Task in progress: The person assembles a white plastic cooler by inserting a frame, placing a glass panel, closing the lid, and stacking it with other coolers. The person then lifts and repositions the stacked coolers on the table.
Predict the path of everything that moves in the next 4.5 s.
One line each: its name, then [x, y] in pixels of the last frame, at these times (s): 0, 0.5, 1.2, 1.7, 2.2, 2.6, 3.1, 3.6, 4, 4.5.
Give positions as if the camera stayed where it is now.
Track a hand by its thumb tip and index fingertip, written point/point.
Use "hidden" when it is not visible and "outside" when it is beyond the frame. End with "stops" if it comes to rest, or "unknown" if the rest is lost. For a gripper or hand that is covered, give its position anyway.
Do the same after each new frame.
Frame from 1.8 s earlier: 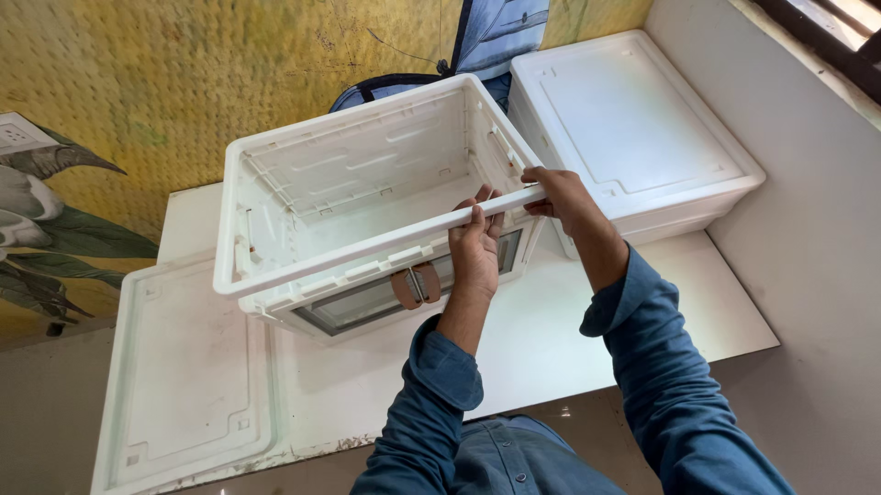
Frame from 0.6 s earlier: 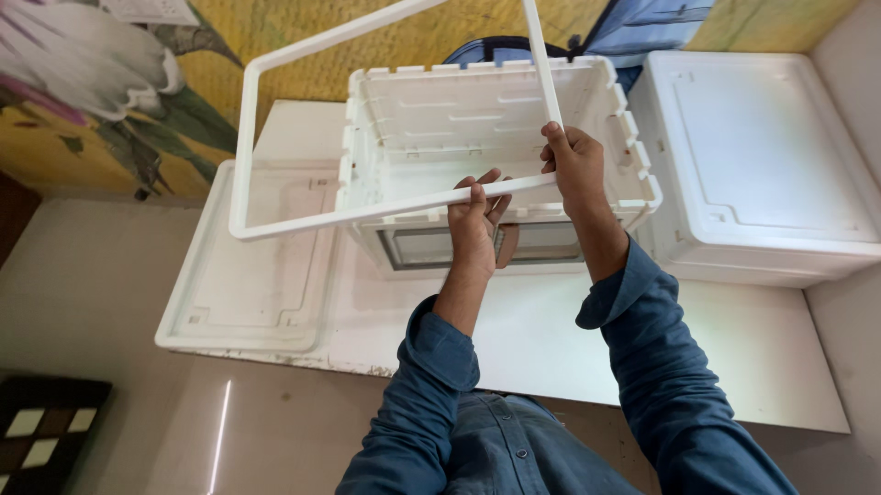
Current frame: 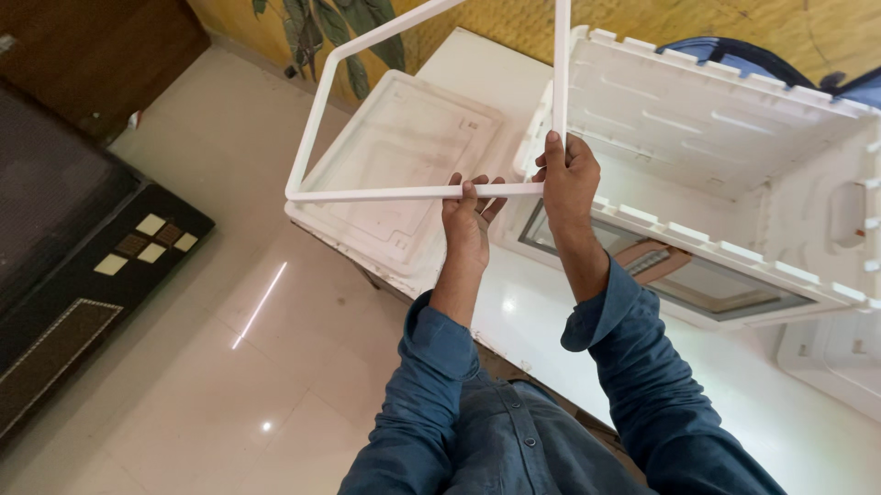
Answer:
white rectangular plastic rim frame: [440, 99] [390, 112] [407, 151] [409, 156] [403, 160] [413, 155] [423, 157] [415, 160] [407, 164] [395, 168]
left hand: [468, 182]/[456, 174] [395, 187]/[390, 182] [401, 211]/[403, 209] [432, 236]/[421, 235] [418, 240]/[404, 231] [432, 250]/[413, 236] [405, 245]/[390, 243] [411, 237]/[400, 240] [395, 239]/[381, 245] [409, 237]/[396, 241]
right hand: [554, 133]/[545, 142] [462, 169]/[464, 173] [463, 212]/[467, 210] [451, 233]/[455, 233] [461, 230]/[460, 237] [465, 229]/[463, 238] [457, 220]/[457, 229] [443, 225]/[440, 236] [465, 219]/[464, 222] [454, 223]/[447, 234]

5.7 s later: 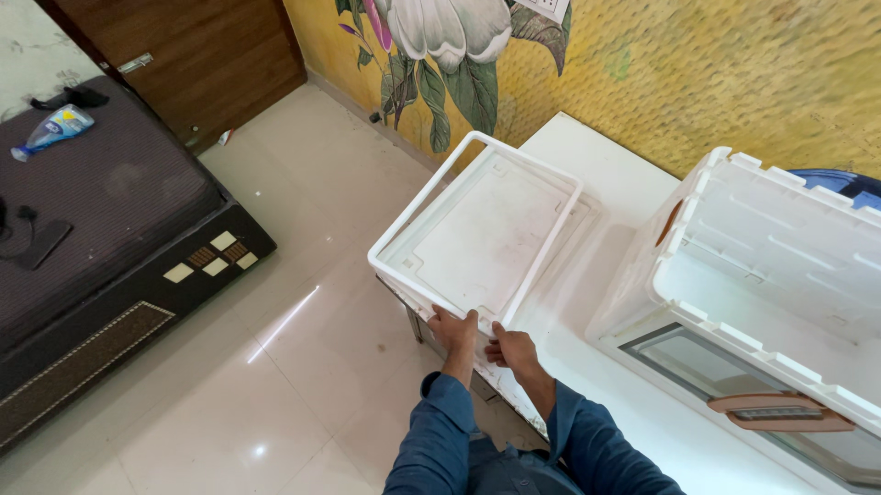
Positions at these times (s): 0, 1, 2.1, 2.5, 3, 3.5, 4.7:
white rectangular plastic rim frame: [478, 227] [494, 235] [507, 236] [509, 232] [494, 211] stops
white plastic lid: [487, 241] [490, 241] [505, 239] [509, 236] [494, 215] stops
white foldable box with tinted door and orange handles: [764, 316] [764, 316] [764, 316] [764, 316] [764, 316] [764, 316] [800, 322]
left hand: [475, 312]/[432, 307] [469, 320]/[428, 310] [478, 319]/[444, 304] [482, 315]/[444, 307] [562, 293]/[547, 266] [680, 325]/[696, 302] [706, 316]/[719, 307]
right hand: [495, 323]/[490, 343] [489, 337]/[496, 357] [508, 311]/[524, 330] [521, 309]/[531, 328] [573, 321]/[576, 314] [724, 346]/[727, 344] [744, 330]/[754, 332]

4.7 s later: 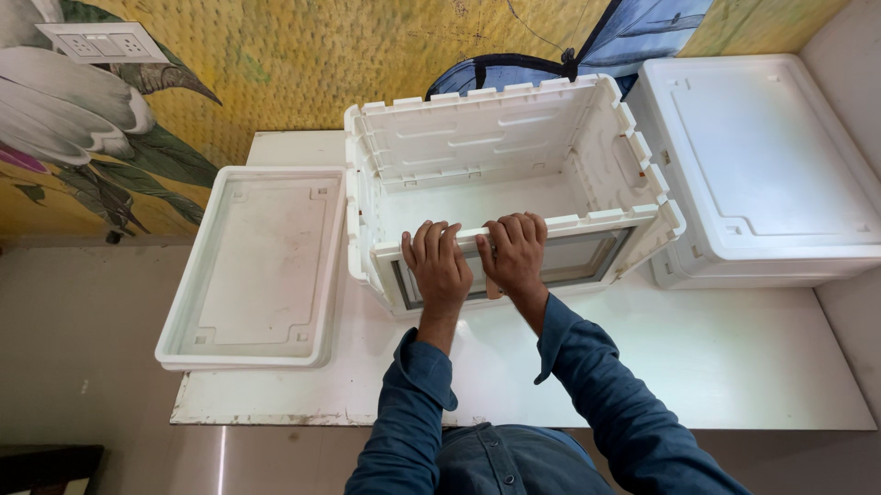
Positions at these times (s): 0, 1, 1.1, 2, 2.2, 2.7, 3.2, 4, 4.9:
white foldable box with tinted door and orange handles: [502, 199] [506, 207] [507, 206] [516, 235] [515, 237] [512, 243] [510, 231] [511, 230] [507, 222]
left hand: [453, 239]/[457, 225] [460, 242]/[449, 221] [459, 240]/[449, 219] [486, 271]/[465, 250] [488, 275]/[469, 254] [485, 283]/[475, 263] [491, 290]/[476, 269] [490, 293]/[476, 273] [382, 307]/[364, 301]
right hand: [479, 231]/[489, 226] [476, 224]/[484, 220] [475, 223]/[483, 219] [471, 222]/[477, 225] [472, 230]/[478, 232] [485, 248]/[484, 236] [505, 286]/[505, 270] [505, 288]/[504, 271] [408, 295]/[405, 277]

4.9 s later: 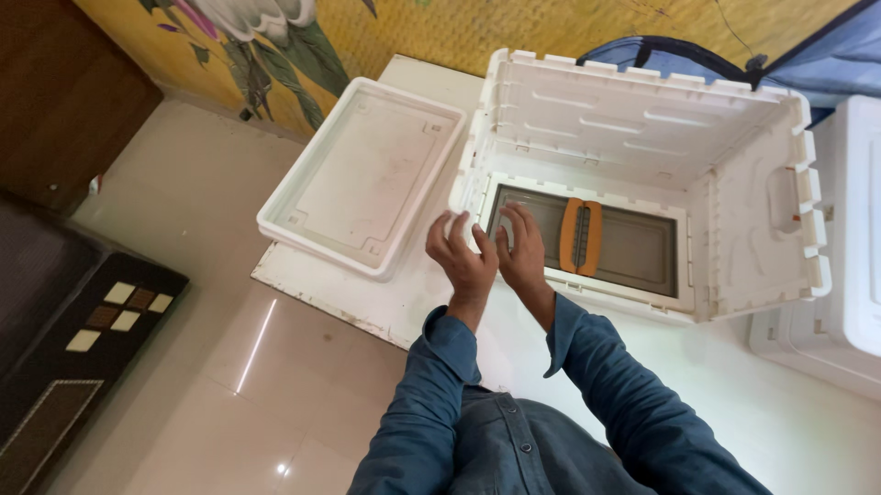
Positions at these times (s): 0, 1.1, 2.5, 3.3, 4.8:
white foldable box with tinted door and orange handles: [626, 190] [635, 193] [613, 194] [617, 195] [618, 212]
left hand: [476, 227]/[463, 214] [499, 226]/[480, 201] [589, 135]/[605, 80] [592, 153]/[602, 85] [567, 218]/[584, 168]
right hand: [500, 228]/[503, 211] [505, 199]/[505, 176] [633, 131]/[666, 83] [674, 138]/[711, 90] [645, 190]/[645, 175]

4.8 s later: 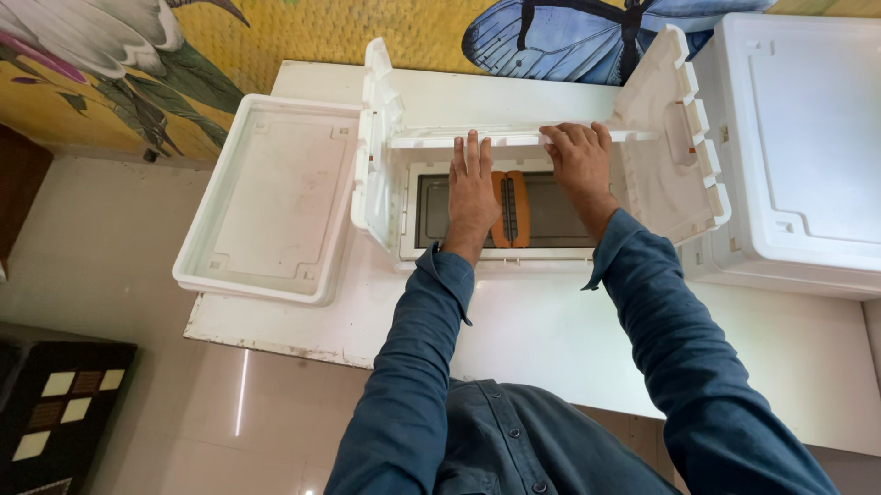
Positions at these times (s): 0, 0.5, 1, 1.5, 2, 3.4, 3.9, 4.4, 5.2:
white foldable box with tinted door and orange handles: [530, 172] [525, 182] [521, 180] [521, 180] [508, 194] [535, 198] [542, 198] [537, 203] [545, 196]
left hand: [486, 190]/[486, 136] [480, 239]/[477, 194] [485, 254]/[473, 222] [484, 253]/[469, 225] [409, 261]/[406, 258] [490, 272]/[484, 246] [495, 279]/[490, 255] [510, 275]/[502, 248] [596, 236]/[587, 210]
right hand: [549, 144]/[545, 129] [539, 207]/[535, 185] [536, 232]/[534, 212] [532, 236]/[534, 214] [423, 222]/[426, 195] [509, 248]/[519, 236] [516, 262]/[522, 250] [536, 261]/[544, 250] [692, 223]/[729, 196]

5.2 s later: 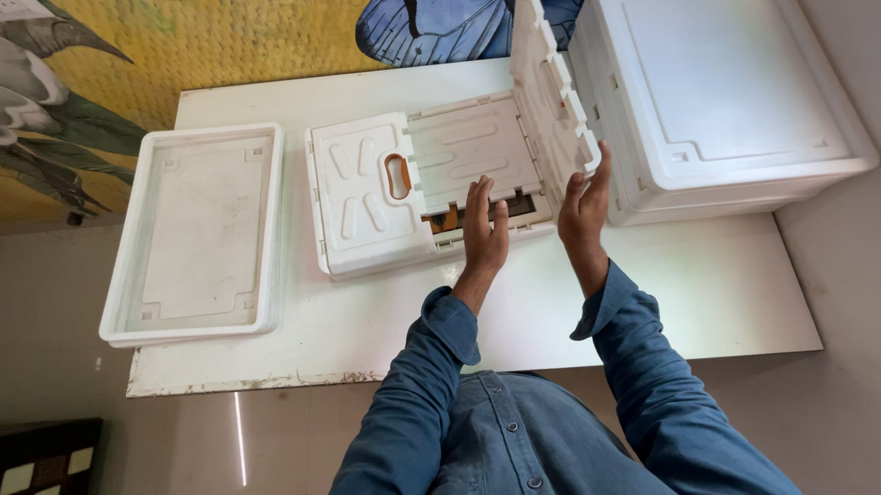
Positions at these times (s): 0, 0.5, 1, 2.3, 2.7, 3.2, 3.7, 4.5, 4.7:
white foldable box with tinted door and orange handles: [443, 172] [437, 180] [428, 181] [427, 180] stops
left hand: [503, 202]/[491, 180] [436, 233]/[425, 217] [451, 258]/[432, 228] [449, 256]/[438, 228] [431, 255]/[429, 231] [309, 300]/[303, 288] [268, 329]/[255, 316] [267, 332]/[262, 314] [260, 328]/[254, 309]
right hand: [577, 172]/[605, 141] [465, 243]/[465, 212] [455, 254]/[452, 228] [453, 253]/[450, 228] [450, 252]/[444, 225] [354, 287]/[343, 269] [291, 301]/[309, 278] [286, 295]/[308, 277] [281, 289]/[299, 277]

